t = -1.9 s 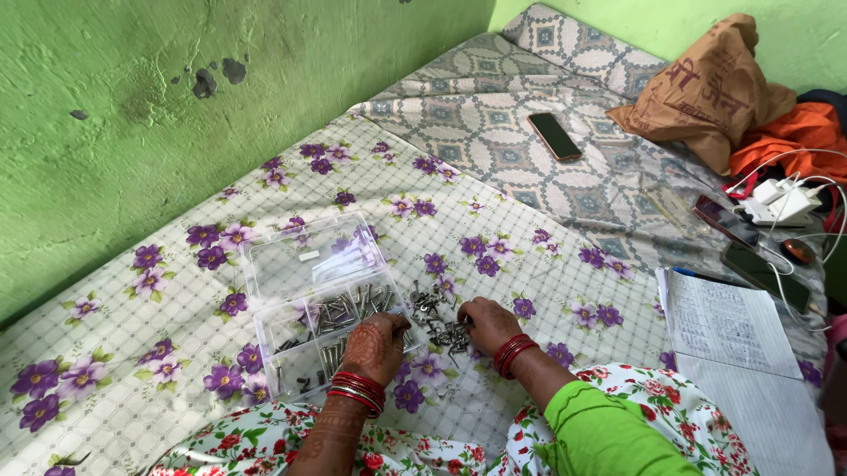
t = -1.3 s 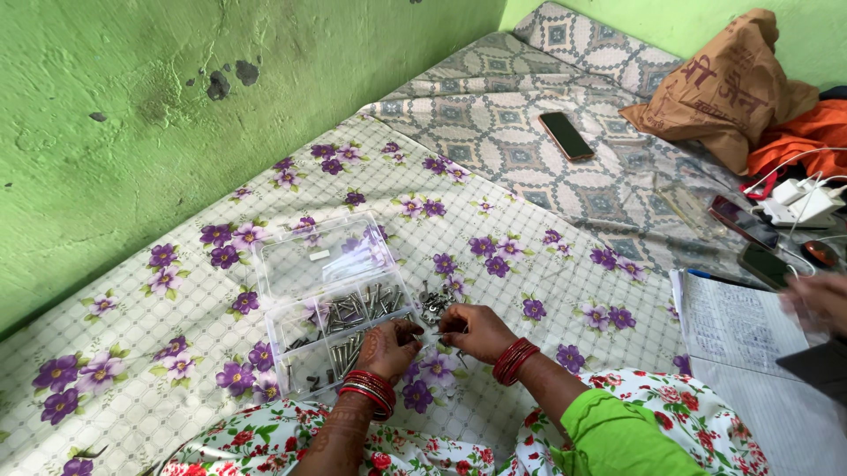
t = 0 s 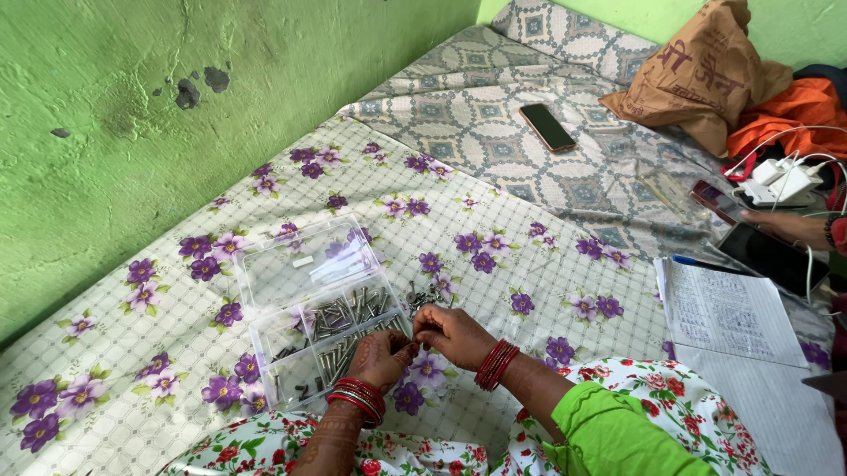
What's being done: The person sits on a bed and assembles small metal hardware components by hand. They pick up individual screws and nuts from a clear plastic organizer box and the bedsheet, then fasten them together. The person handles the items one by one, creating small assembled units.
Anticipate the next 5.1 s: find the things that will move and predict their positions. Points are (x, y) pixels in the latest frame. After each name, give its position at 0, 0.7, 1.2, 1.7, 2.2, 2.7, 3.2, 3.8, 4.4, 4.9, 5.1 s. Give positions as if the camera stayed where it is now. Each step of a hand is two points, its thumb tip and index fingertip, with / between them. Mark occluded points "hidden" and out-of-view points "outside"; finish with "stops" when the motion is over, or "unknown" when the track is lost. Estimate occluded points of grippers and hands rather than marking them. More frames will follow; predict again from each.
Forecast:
left hand: (417, 347)/(409, 349) (418, 346)/(412, 345) (411, 341)/(405, 336) (417, 344)/(410, 337) (421, 351)/(421, 343) (421, 350)/(421, 343) (418, 344)/(414, 338) (417, 340)/(412, 337) (330, 319)/(323, 318) (321, 329)/(324, 325) (320, 326)/(324, 317)
right hand: (417, 336)/(417, 332) (418, 344)/(416, 328) (418, 342)/(420, 338) (414, 345)/(418, 339) (421, 347)/(417, 338) (418, 352)/(422, 342) (421, 345)/(427, 338) (419, 339)/(422, 345) (429, 328)/(429, 328) (468, 295)/(464, 298) (469, 292)/(465, 294)

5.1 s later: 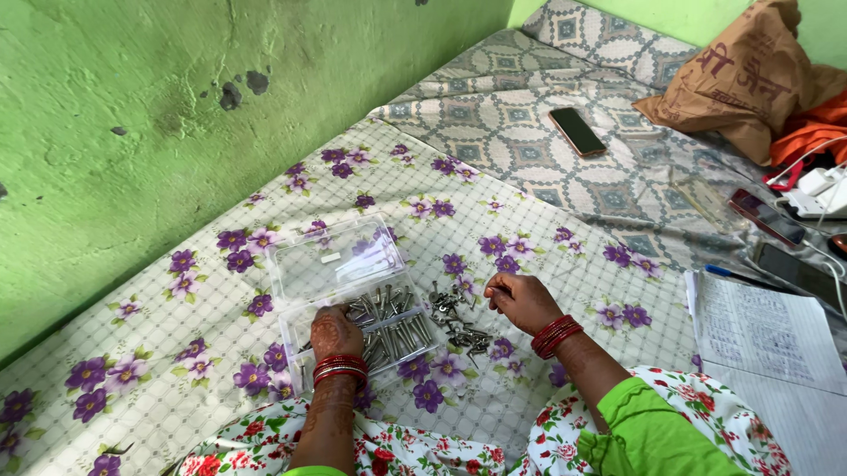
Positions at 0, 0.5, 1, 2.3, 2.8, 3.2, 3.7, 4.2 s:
left hand: (344, 319)/(348, 311) (356, 333)/(353, 331) (359, 335)/(357, 329) (436, 335)/(426, 327) (439, 335)/(431, 326) (438, 334)/(429, 327) (425, 329)/(422, 323) (426, 331)/(424, 325)
right hand: (491, 293)/(487, 295) (486, 309)/(478, 299) (494, 313)/(482, 314) (434, 332)/(434, 327) (432, 337)/(434, 329) (434, 334)/(436, 326) (436, 331)/(435, 318) (436, 333)/(434, 318)

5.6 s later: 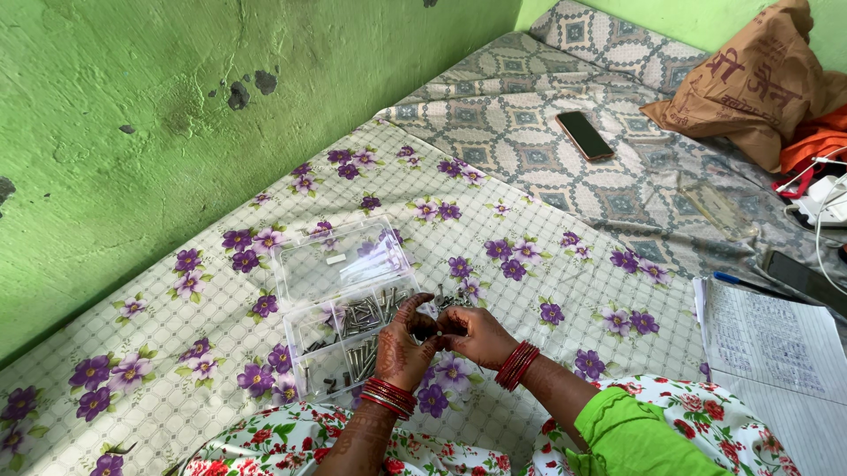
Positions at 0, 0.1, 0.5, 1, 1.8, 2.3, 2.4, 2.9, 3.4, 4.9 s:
small metal screw: hidden hidden hidden hidden hidden hidden hidden hidden (467, 320) (455, 355)
left hand: (446, 338)/(431, 297) (446, 340)/(433, 298) (437, 338)/(440, 321) (352, 316)/(351, 306) (366, 316)/(361, 305) (373, 317)/(374, 307) (373, 317)/(375, 307) (377, 319)/(380, 308) (417, 328)/(420, 322) (453, 363)/(448, 354)
right hand: (434, 343)/(435, 330) (435, 342)/(434, 330) (437, 343)/(438, 340) (458, 319)/(456, 319) (493, 311)/(474, 285) (485, 324)/(473, 318) (483, 323)/(477, 322) (481, 327)/(485, 320) (467, 321)/(471, 317) (457, 361)/(451, 339)

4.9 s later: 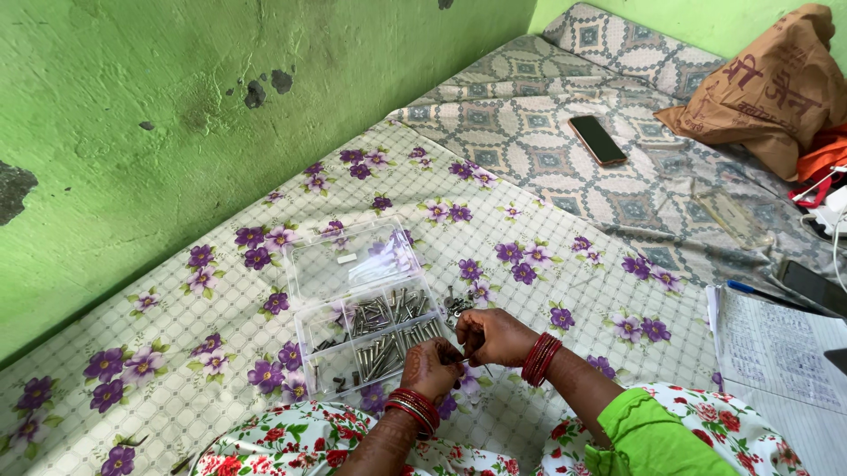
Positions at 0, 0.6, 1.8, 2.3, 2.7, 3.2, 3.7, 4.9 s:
small metal screw: hidden hidden hidden hidden hidden hidden (468, 329) (450, 333)
left hand: (463, 366)/(457, 357) (380, 319)/(379, 312) (413, 322)/(415, 315) (415, 321)/(416, 314) (418, 325)/(419, 319) (419, 323)/(421, 318) (431, 335)/(433, 326) (448, 335)/(448, 330)
right hand: (467, 364)/(462, 342) (472, 331)/(468, 324) (501, 333)/(492, 331) (497, 339)/(493, 336) (496, 342)/(489, 341) (486, 347)/(486, 346) (470, 335)/(469, 328) (451, 335)/(456, 319)

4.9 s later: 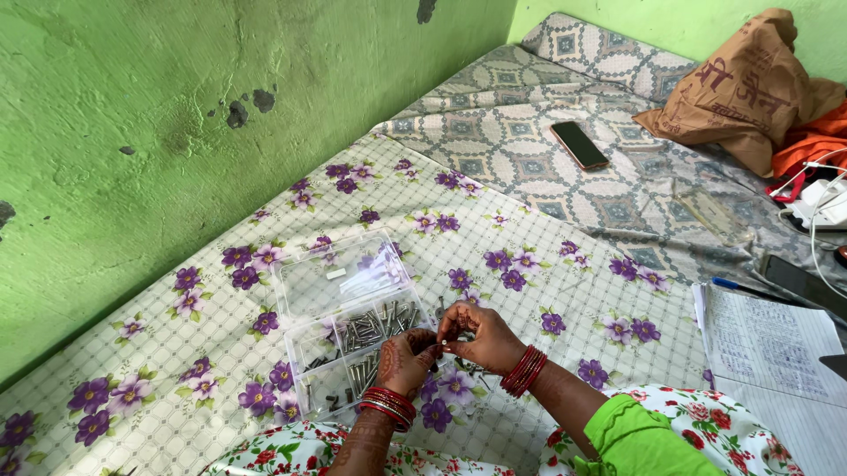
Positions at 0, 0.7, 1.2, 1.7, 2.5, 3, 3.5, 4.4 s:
left hand: (439, 347)/(439, 342) (441, 350)/(433, 344) (447, 353)/(442, 348) (406, 336)/(409, 332) (375, 343)/(365, 344) (377, 342)/(349, 325) (399, 345)/(394, 313) (433, 382)/(448, 358)
right hand: (441, 348)/(445, 331) (445, 344)/(445, 337) (441, 350)/(450, 344) (439, 344)/(460, 350) (453, 335)/(459, 335) (478, 311)/(480, 309) (498, 303)/(498, 301) (484, 329)/(448, 309)

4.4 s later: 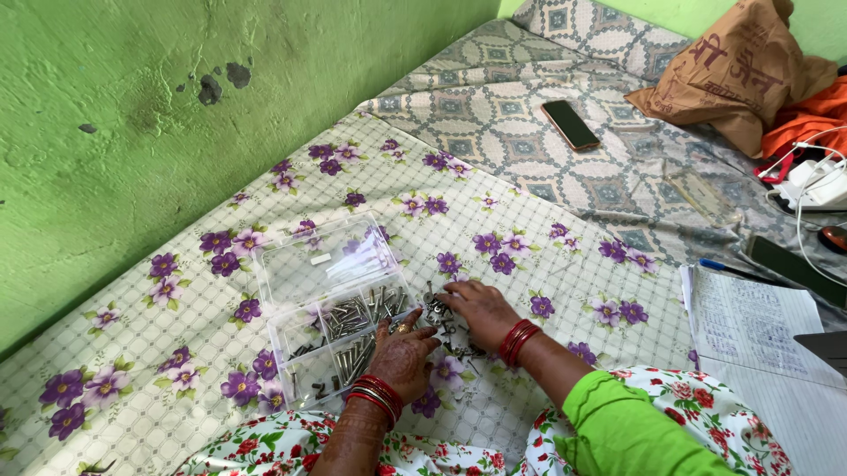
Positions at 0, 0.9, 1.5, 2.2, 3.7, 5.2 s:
left hand: (422, 369)/(438, 345) (421, 361)/(437, 344) (424, 356)/(439, 344) (421, 355)/(438, 343) (436, 329)/(442, 341) (416, 335)/(420, 326)
right hand: (474, 315)/(437, 296) (492, 311)/(447, 293) (478, 300)/(441, 278) (458, 310)/(431, 301) (456, 322)/(452, 314) (445, 338)/(444, 328)

